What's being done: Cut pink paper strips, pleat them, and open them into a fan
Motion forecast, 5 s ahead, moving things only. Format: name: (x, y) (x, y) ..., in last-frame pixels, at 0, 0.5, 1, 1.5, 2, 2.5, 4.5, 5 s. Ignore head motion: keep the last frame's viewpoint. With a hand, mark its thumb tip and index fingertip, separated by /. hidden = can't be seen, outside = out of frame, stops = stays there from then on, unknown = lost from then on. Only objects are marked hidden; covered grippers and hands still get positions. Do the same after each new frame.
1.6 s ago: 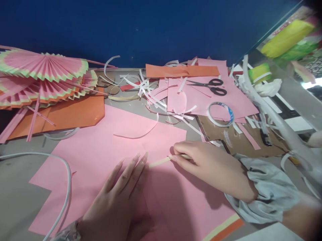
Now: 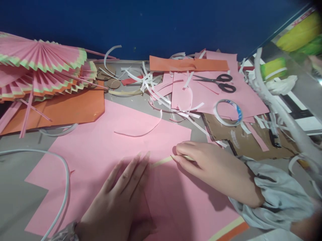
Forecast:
thin pale yellow paper strip: (164, 161) (164, 160) (164, 161) (169, 160) (172, 161) (163, 162) (180, 156) (180, 159)
left hand: (154, 217)/(151, 169) (152, 215)/(150, 168) (158, 215)/(155, 166) (164, 203)/(164, 162) (172, 206)/(173, 162) (141, 211)/(147, 174) (185, 202)/(172, 155) (188, 204)/(174, 154)
right hand: (179, 154)/(187, 164) (180, 154)/(187, 164) (179, 154)/(191, 164) (181, 155)/(190, 162) (180, 155)/(186, 161) (181, 154)/(186, 162) (173, 136)/(177, 135) (192, 156)/(201, 167)

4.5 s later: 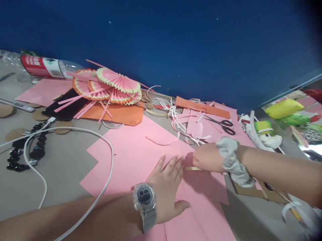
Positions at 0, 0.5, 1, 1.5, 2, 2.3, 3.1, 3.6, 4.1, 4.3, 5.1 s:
left hand: (193, 202)/(185, 165) (196, 202)/(188, 165) (190, 200)/(188, 166) (187, 198)/(190, 169) (186, 201)/(186, 170) (185, 201)/(185, 171) (186, 202)/(189, 169) (191, 214)/(191, 172) (190, 208)/(191, 169) stops
right hand: (188, 152)/(190, 153) (202, 168)/(208, 179) (203, 166)/(214, 176) (201, 168)/(207, 175) (201, 169)/(203, 173) (201, 170)/(202, 173) (203, 167)/(208, 172) (203, 166)/(206, 173) (202, 169)/(203, 174) (203, 167)/(204, 172) (204, 170)/(209, 172)

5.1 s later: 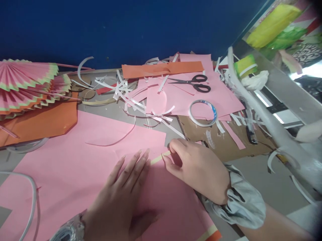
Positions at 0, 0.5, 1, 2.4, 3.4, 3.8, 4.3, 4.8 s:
thin pale yellow paper strip: (153, 161) (154, 161) (153, 160) (149, 171) (155, 169) (158, 168) (165, 158) (147, 140)
pink sheet with yellow and orange border: (169, 201) (169, 201) (169, 201) (163, 204) (168, 209) (179, 198) (189, 188) (166, 170)
left hand: (155, 211)/(151, 163) (155, 211)/(151, 163) (153, 205)/(151, 163) (134, 179)/(129, 192) (137, 188)/(138, 198) (135, 185)/(135, 202) (130, 182)/(134, 193) outside/(157, 226)
right hand: (170, 155)/(176, 156) (172, 150)/(178, 154) (175, 150)/(177, 152) (175, 148)/(168, 149) (164, 169)/(171, 181) (186, 146)/(193, 159) (200, 128)/(200, 136) (176, 136)/(171, 128)

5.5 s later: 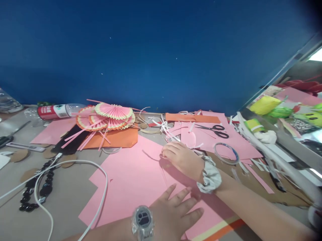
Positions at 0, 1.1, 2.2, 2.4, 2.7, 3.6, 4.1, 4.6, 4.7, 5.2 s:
pink sheet with yellow and orange border: (201, 199) (191, 199) stops
thin curled pink paper strip: (158, 160) (191, 188) (189, 183) (189, 185) (187, 185) (182, 156) stops
left hand: outside/(203, 209) (187, 182)/(185, 185) (178, 177)/(179, 188) (178, 185)/(180, 194) (179, 190)/(181, 195) (179, 173)/(182, 185) (178, 173)/(182, 182) stops
right hand: (166, 158)/(164, 157) (206, 181)/(209, 184) (198, 177)/(202, 186) (198, 178)/(203, 187) (196, 177)/(197, 184) (194, 182)/(178, 171) (194, 183)/(178, 172) stops

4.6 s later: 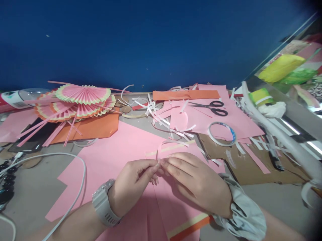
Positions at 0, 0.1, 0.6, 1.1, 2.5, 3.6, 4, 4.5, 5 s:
left hand: (158, 165)/(164, 173) (159, 166)/(165, 173) (159, 166)/(165, 174) (159, 166)/(167, 171) (159, 168)/(164, 176) (161, 168)/(167, 177) stops

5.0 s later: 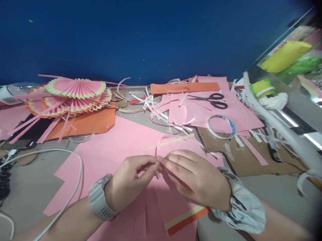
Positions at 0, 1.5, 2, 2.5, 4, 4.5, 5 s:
thin pale yellow paper strip: (169, 142) (169, 142) (169, 142) (169, 142) (169, 142) (169, 142) (179, 158)
pink sheet with yellow and orange border: (174, 183) (174, 183) (174, 183) (174, 183) (174, 183) (174, 183) (187, 193)
thin curled pink paper strip: (163, 137) (174, 144) (205, 119) (241, 119) (238, 133) (243, 237) hidden
white tape backing strip: hidden hidden (151, 116) (159, 110) (163, 131) stops
left hand: (158, 164)/(163, 172) (159, 177)/(160, 182) (78, 123)/(71, 134) (157, 81)/(159, 87) (178, 211)/outside (175, 215)/(175, 194) (159, 209)/(175, 196)
right hand: (172, 173)/(157, 163) (169, 177)/(165, 178) (218, 120)/(214, 126) (243, 127)/(238, 133) (228, 125)/(212, 126) (258, 234)/(266, 239) unknown

